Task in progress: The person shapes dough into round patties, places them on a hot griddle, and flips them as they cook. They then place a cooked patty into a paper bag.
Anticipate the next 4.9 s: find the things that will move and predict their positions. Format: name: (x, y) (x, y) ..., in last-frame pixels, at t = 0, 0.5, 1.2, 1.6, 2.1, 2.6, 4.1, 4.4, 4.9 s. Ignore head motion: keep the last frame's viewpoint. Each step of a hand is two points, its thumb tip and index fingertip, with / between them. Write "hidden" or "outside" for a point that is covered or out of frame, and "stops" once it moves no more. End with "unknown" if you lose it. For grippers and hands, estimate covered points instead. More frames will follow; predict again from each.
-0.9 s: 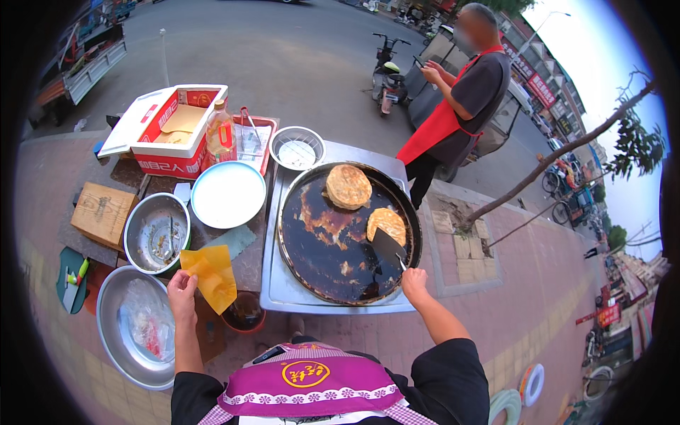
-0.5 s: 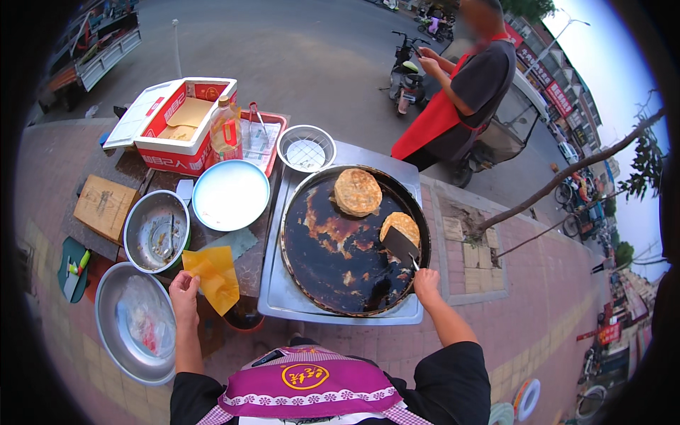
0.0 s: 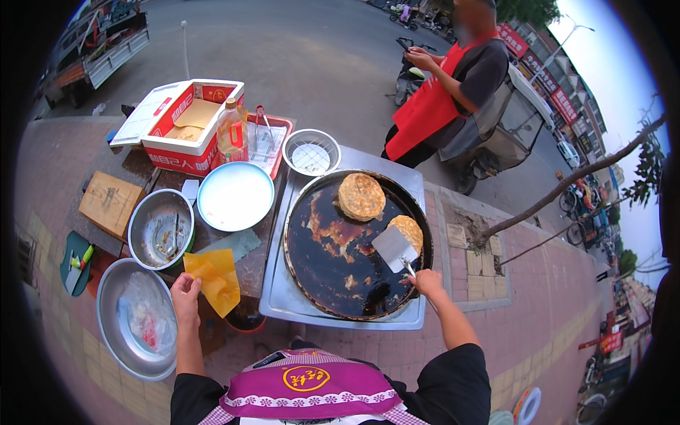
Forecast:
metal spatula: (399, 254) (344, 169) (306, 153) stops
yellow paper bag: (215, 279) (214, 286) (217, 271) (219, 265) (214, 292) (242, 306) (244, 279) (253, 278) (249, 303)
left hand: (199, 278)/(197, 279) (199, 287)/(197, 288) (201, 277)/(199, 277) (204, 271)/(201, 269) (206, 302)/(204, 301) (216, 326)/(216, 324) (188, 282)/(198, 280) (190, 282)/(203, 270) (213, 296)/(224, 288)
right hand: (408, 279)/(417, 282) (365, 189)/(373, 188) (332, 159)/(333, 160) (290, 179)/(287, 178) (228, 298)/(227, 295) (252, 303)/(251, 302) (308, 276)/(313, 282) (321, 268)/(324, 274) (262, 290)/(276, 267)

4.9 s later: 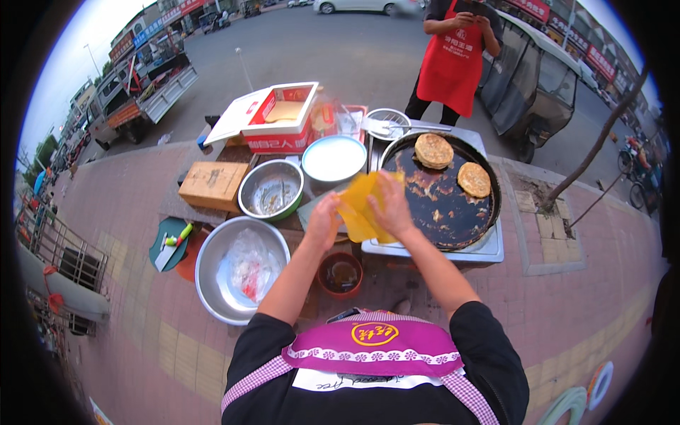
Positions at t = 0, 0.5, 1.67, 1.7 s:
right hand: (373, 197)/(382, 177) (337, 195)/(329, 189) (343, 184)/(336, 169) (343, 188)/(337, 169)

